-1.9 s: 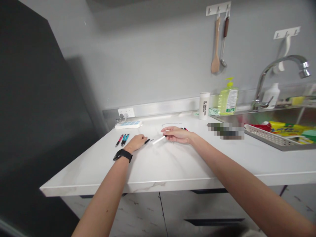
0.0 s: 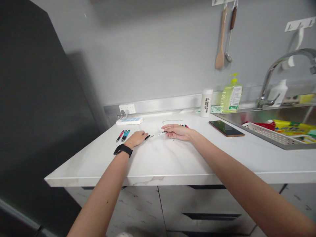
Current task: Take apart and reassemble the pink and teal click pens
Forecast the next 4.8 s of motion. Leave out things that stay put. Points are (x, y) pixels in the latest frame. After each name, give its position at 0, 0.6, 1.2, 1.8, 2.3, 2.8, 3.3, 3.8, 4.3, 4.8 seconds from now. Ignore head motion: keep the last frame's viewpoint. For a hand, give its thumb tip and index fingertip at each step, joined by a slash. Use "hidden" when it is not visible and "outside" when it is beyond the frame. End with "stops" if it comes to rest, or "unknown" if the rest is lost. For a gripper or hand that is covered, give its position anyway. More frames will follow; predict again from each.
white pen barrel with black clicker: (161, 133) (162, 132) (165, 133) (162, 130) (162, 128) (165, 138) (162, 137) (155, 138) stops
right hand: (164, 131)/(163, 128) (165, 138)/(166, 132) (164, 129)/(162, 127) (165, 129)/(163, 125) (168, 134)/(166, 127) (164, 133)/(163, 130) (163, 133)/(162, 131) (160, 139)/(159, 138) (156, 136)/(152, 136) (157, 132)/(155, 134)

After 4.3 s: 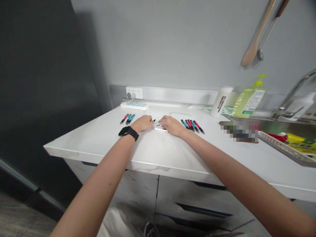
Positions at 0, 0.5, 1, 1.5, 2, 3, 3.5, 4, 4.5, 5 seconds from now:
white pen barrel with black clicker: (160, 128) (160, 128) (160, 128) (160, 128) (160, 128) (160, 128) (160, 128) (160, 128) (164, 119) (165, 119)
black pen grip section: (154, 121) (158, 120) (162, 118) (162, 118) (164, 118) (152, 126) stops
small pen spring: (160, 124) (161, 122) (165, 118) (166, 117) hidden hidden hidden hidden hidden hidden
left hand: (153, 121)/(152, 124) (156, 121)/(156, 121) (159, 120)/(160, 120) (160, 119)/(161, 120) (162, 120)/(162, 120) (162, 122)/(161, 119) (165, 121)/(165, 122) (162, 115)/(162, 116) (160, 114)/(159, 114) (161, 113)/(160, 113)
right hand: (163, 125)/(158, 125) (164, 121)/(162, 123) (169, 119)/(165, 119) (170, 116)/(167, 116) (167, 117)/(165, 116) (168, 123)/(167, 123) (165, 123)/(166, 121) (164, 129)/(163, 126) (169, 121)/(165, 120) (168, 121)/(165, 120)

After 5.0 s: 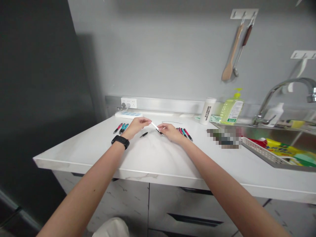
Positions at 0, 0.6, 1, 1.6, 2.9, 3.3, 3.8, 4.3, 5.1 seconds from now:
white pen barrel with black clicker: (156, 128) (158, 131) (159, 135) (159, 135) (159, 135) (159, 135) (158, 135) (164, 122) (166, 123)
black pen grip section: (144, 134) (145, 132) (148, 130) (154, 128) (156, 127) (157, 127) (153, 126) (147, 127) (151, 127)
thin white ink refill: hidden hidden hidden (163, 124) (159, 124) (159, 126) (157, 121) (153, 123) (157, 124)
left hand: (152, 122)/(152, 123) (146, 136)/(146, 132) (148, 131)/(149, 130) (155, 131)/(153, 129) (156, 131)/(156, 129) (157, 131)/(157, 129) (153, 128)/(154, 126) (147, 129)/(148, 128) (150, 129)/(152, 128)
right hand: (159, 130)/(156, 129) (161, 133)/(159, 132) (166, 131)/(166, 132) (167, 127)/(164, 126) (162, 121)/(158, 122) (161, 122)/(157, 125) (160, 136)/(158, 131) (170, 124)/(165, 122) (172, 124)/(166, 122)

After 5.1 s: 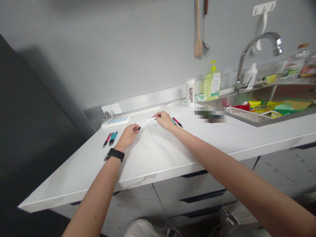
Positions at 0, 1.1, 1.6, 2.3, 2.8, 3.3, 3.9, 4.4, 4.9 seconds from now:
white pen barrel with black clicker: (152, 119) (153, 118) (151, 118) (152, 119) (148, 118) (145, 119) (150, 120) (145, 118) (143, 118)
black pen grip section: (138, 128) (147, 128) (149, 129) (149, 129) (146, 130) (146, 131) (147, 131) (145, 131) (143, 129)
left hand: (138, 131)/(140, 129) (148, 133)/(146, 130) (149, 133)/(148, 132) (150, 134)/(150, 132) (148, 134)/(148, 134) (149, 135)/(148, 135) (149, 135)/(150, 135) (147, 134)/(148, 135) (146, 133)/(146, 135)
right hand: (158, 118)/(152, 118) (155, 113)/(157, 108) (153, 114)/(153, 108) (150, 114)/(150, 114) (145, 119)/(149, 121) (142, 122)/(146, 124) (147, 122)/(144, 121) (144, 122)/(146, 121) (141, 120)/(146, 119)

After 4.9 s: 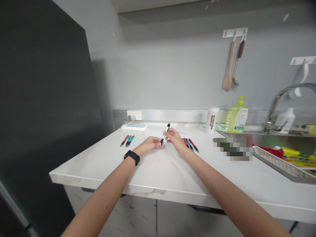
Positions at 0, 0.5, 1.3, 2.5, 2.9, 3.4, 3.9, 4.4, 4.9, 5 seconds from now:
white pen barrel with black clicker: (166, 131) (170, 134) (169, 137) (172, 146) (173, 145) (184, 149) (172, 143) (176, 146) (170, 141) (171, 136)
black pen grip section: (162, 141) (170, 146) (164, 146) (162, 151) (168, 149) (192, 160) (164, 144) (171, 155) (160, 137) (160, 133)
left hand: (163, 145)/(162, 147) (158, 140)/(155, 146) (156, 144)/(152, 148) (156, 145)/(152, 148) stops
right hand: (163, 132)/(167, 133) (169, 135)/(169, 127) (170, 136)/(172, 132) (177, 142)/(173, 138) (177, 142)/(174, 137) (176, 141)/(172, 138) (177, 143)/(173, 137) (176, 141)/(173, 138) (176, 142)/(174, 137) (178, 141)/(177, 133)

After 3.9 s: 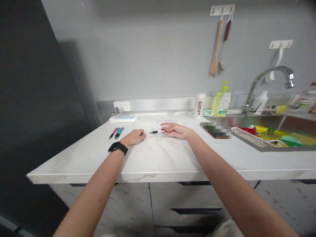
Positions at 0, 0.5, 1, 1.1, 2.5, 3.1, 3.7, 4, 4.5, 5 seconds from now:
white pen barrel with black clicker: (161, 131) (165, 134) (159, 129) (160, 124) (160, 125) (163, 128) (165, 130) stops
black pen grip section: (154, 132) (161, 143) (150, 126) (150, 122) (155, 135) (161, 135) (166, 136) (169, 136) stops
left hand: (146, 135)/(143, 138) (146, 136)/(144, 138) (146, 136)/(144, 138) (145, 136)/(144, 138) (158, 130)/(154, 136) (140, 130)/(137, 131) (133, 131)/(129, 129) (125, 134)/(122, 133) (121, 135)/(119, 133) (122, 134)/(123, 133)
right hand: (166, 130)/(162, 125) (165, 128)/(162, 126) (165, 130)/(163, 125) (167, 128)/(166, 121) (158, 127)/(159, 127) (169, 131)/(168, 129) (170, 130)/(169, 127) (175, 125)/(174, 123) (172, 124)/(171, 123) (169, 125)/(168, 124)

